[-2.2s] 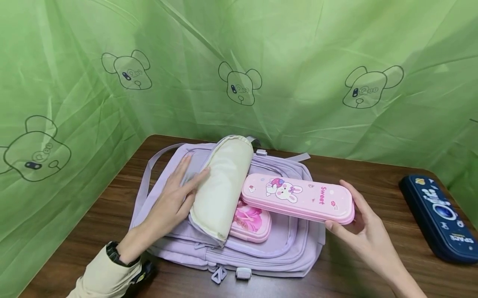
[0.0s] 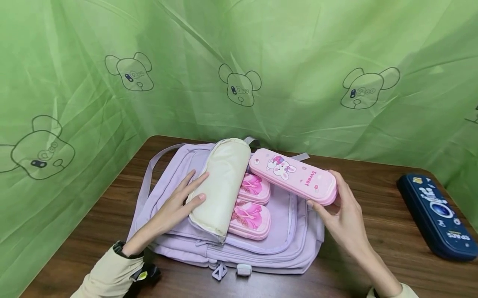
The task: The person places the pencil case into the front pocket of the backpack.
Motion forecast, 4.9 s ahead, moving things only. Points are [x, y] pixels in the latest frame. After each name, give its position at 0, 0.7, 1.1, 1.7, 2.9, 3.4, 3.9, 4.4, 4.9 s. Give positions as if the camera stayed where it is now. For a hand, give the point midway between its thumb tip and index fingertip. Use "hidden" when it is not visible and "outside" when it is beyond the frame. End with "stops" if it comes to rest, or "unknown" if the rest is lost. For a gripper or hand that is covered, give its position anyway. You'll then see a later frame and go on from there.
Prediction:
pink bunny pencil case: [293, 175] [283, 183] [281, 192] [273, 212] [255, 218] stops
right hand: [319, 188] [310, 197] [310, 207] [305, 224] [265, 223] [261, 225] [264, 225] [289, 227] [340, 219]

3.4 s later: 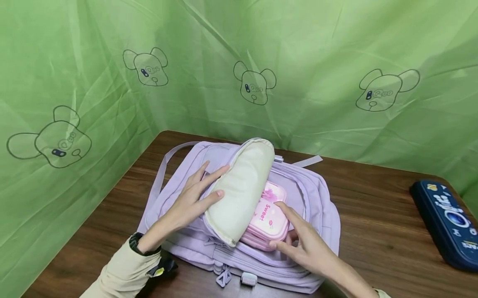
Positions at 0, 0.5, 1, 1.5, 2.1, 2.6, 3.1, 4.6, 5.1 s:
dark blue space pencil case: [450, 223] [450, 223] [450, 223] [450, 223] [450, 223] [448, 219] [447, 217] [326, 204] [313, 202]
right hand: [272, 224] [274, 223] [300, 227] [352, 222] unknown

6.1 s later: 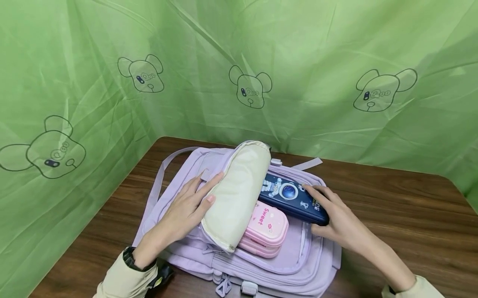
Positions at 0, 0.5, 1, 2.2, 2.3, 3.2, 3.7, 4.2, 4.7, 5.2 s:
dark blue space pencil case: [288, 197] [287, 195] [292, 195] [287, 193] [287, 193] [283, 191] [276, 189] stops
right hand: [310, 205] [304, 204] [332, 214] [318, 204] [317, 204] [307, 199] [292, 195] [292, 195] [316, 199] [333, 210]

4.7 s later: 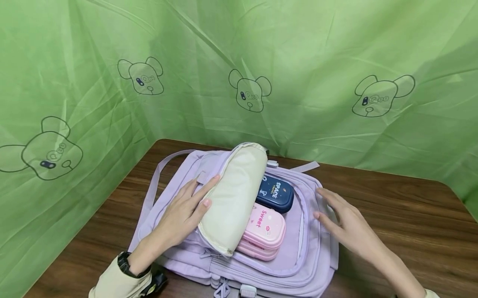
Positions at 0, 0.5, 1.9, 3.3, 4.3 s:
left hand: [210, 191] [209, 191] [209, 191] [242, 185] unknown
right hand: [314, 204] [331, 215] [352, 227] unknown

